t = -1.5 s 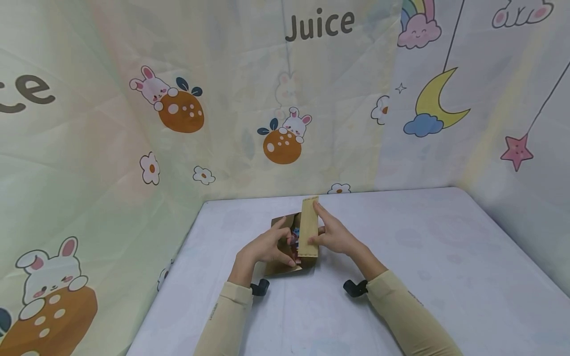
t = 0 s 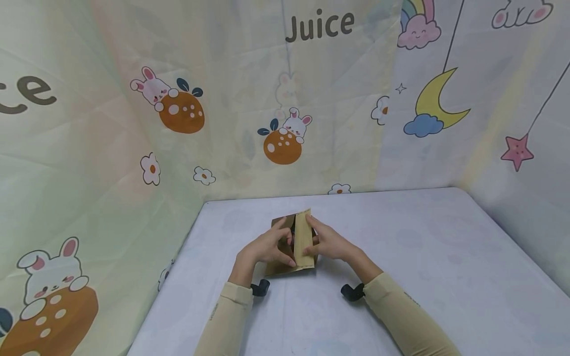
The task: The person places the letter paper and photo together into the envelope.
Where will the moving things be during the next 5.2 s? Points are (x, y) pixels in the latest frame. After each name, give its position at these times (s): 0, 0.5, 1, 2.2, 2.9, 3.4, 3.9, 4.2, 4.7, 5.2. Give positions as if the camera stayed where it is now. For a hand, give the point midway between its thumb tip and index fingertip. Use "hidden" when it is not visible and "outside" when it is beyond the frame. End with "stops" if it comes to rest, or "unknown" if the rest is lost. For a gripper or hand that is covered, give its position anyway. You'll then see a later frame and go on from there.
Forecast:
right hand: (306, 234) (306, 238) (306, 239) (306, 241) (303, 242) (301, 243) stops

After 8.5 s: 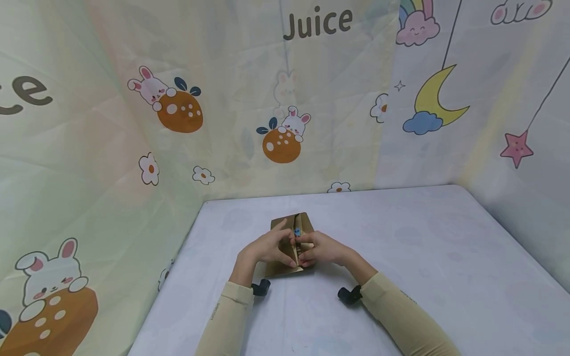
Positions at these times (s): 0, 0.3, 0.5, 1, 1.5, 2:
right hand: (297, 251) (298, 251) (302, 246) (310, 234) (310, 230) (310, 227)

